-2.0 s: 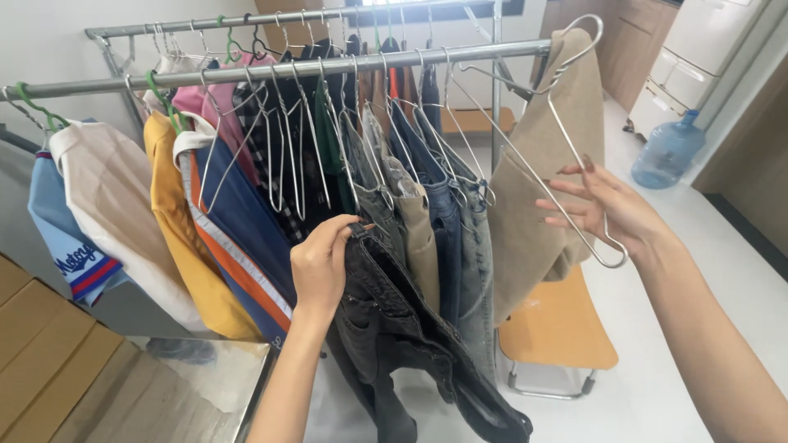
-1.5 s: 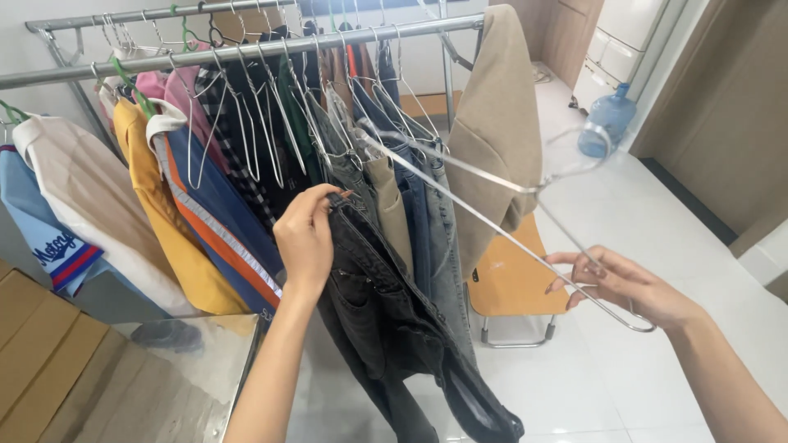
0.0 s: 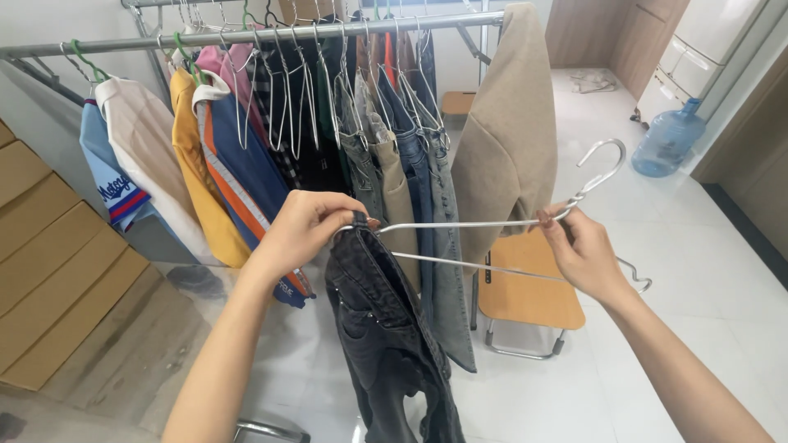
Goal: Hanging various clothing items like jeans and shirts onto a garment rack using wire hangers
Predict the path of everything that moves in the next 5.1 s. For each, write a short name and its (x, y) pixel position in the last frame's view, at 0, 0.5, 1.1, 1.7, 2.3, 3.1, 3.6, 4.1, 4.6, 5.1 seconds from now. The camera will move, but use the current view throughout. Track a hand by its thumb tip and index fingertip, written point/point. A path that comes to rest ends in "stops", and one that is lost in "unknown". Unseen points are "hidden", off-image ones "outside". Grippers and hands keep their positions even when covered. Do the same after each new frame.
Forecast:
black denim jeans: (388, 338) (427, 343) (431, 316) (419, 318) (414, 307) (420, 337) (414, 341) (431, 355) (514, 379) (577, 367)
silver wire hanger: (523, 246) (555, 244) (571, 241) (518, 206) (485, 188) (440, 205) (412, 214) (437, 232) (550, 254) (614, 254)
left hand: (356, 212)/(369, 213) (391, 215)/(406, 206) (329, 171)/(393, 177) (376, 155)/(391, 172) (286, 141)/(312, 152) (239, 179)/(251, 184) (216, 198)/(232, 192) (262, 200)/(275, 196) (367, 195)/(389, 194) (467, 199)/(460, 201)
right hand: (547, 221)/(540, 224) (588, 208)/(577, 234) (598, 184)/(585, 217) (501, 246)/(587, 190) (560, 314)/(566, 318) (648, 284)/(651, 231) (611, 282)/(589, 260) (651, 312)/(585, 298) (734, 280)/(624, 290) (673, 331)/(599, 258)

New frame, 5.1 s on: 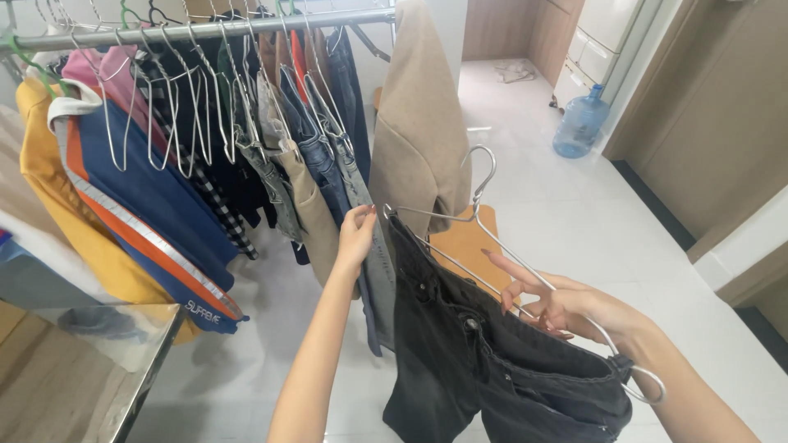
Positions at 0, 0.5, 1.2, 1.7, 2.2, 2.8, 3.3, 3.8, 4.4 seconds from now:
black denim jeans: (486, 363) (462, 289) (402, 230) (391, 219) (387, 233) (372, 246) (368, 258) stops
silver wire hanger: (486, 258) (456, 190) (396, 120) (374, 116) (357, 113) (355, 114) (340, 105) stops
left hand: (372, 206)/(370, 207) (373, 163)/(359, 146) (336, 171)/(334, 156) (333, 173)/(329, 157) (340, 164)/(335, 156) (341, 180)/(333, 163) (262, 260)/(280, 262) outside outside
right hand: (551, 324)/(489, 257) (489, 229)/(449, 179) (386, 132)/(377, 103) (357, 125)/(354, 100) (353, 149)/(346, 106) (343, 171)/(350, 132) (374, 246)/(360, 235) (247, 342)/(229, 342) outside

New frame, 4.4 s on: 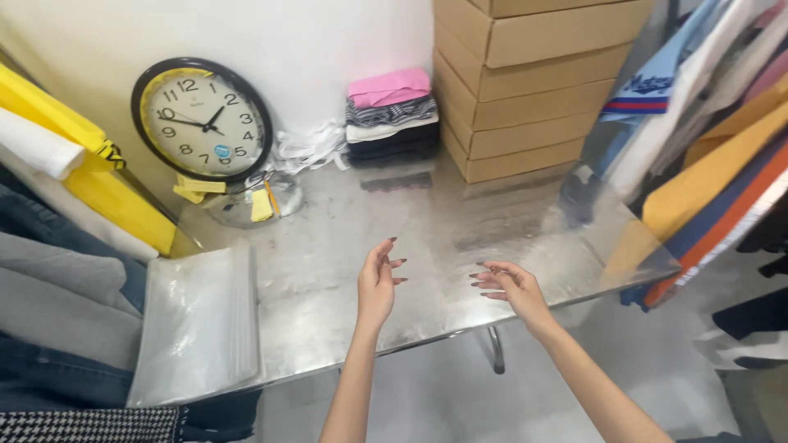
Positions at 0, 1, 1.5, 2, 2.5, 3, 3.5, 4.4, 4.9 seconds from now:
pink printed T-shirt: (389, 86) (388, 79) (396, 88) (399, 51) (420, 98) (545, 154) (695, 182) outside outside
left hand: (386, 265)/(391, 245) (374, 156)/(375, 149) (368, 155)/(370, 153) (343, 105)/(368, 103) (385, 133)/(378, 124) (487, 189)/(487, 182) (659, 196)/(646, 176) outside outside
right hand: (495, 273)/(484, 264) (389, 114)/(385, 92) (387, 113)/(377, 90) (396, 87)/(386, 74) (483, 125)/(524, 88) (557, 173)/(582, 167) (663, 229)/(637, 212) outside outside

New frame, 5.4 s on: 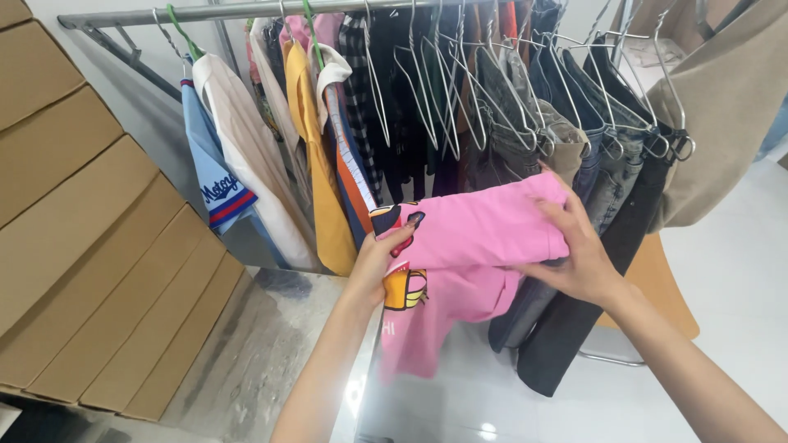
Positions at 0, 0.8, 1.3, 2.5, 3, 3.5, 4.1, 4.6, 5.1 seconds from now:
pink printed T-shirt: (462, 258) (473, 269) (441, 275) (533, 285) (505, 294) (459, 264) (421, 242) (431, 259) (389, 249)
silver wire hanger: (502, 92) (502, 92) (502, 92) (502, 92) (502, 92) (502, 92) (489, 91) (582, 99) (547, 221)
left hand: (422, 220)/(417, 234) (424, 244)/(430, 230) (435, 198)/(448, 218) (458, 258)/(453, 253) (422, 222)/(426, 214) (427, 188)/(428, 183) (419, 160)/(422, 158) (404, 153)/(410, 152) (365, 141)/(365, 150)
right hand: (513, 267)/(534, 199) (503, 218)/(489, 209) (510, 248)/(530, 222) (567, 185)/(565, 198) (550, 213)/(547, 230) (522, 198)/(519, 205) (507, 111)/(503, 104) (645, 170)/(629, 150) (718, 334)/(688, 315)

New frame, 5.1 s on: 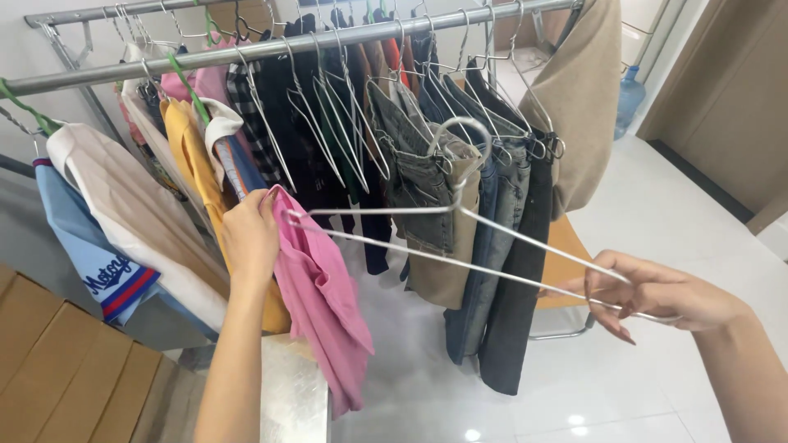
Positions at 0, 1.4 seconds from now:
pink printed T-shirt: (320, 295) (346, 306)
silver wire hanger: (462, 236) (447, 206)
left hand: (269, 190)/(273, 198) (352, 195)/(327, 222)
right hand: (623, 308)/(596, 298) (418, 314)/(424, 300)

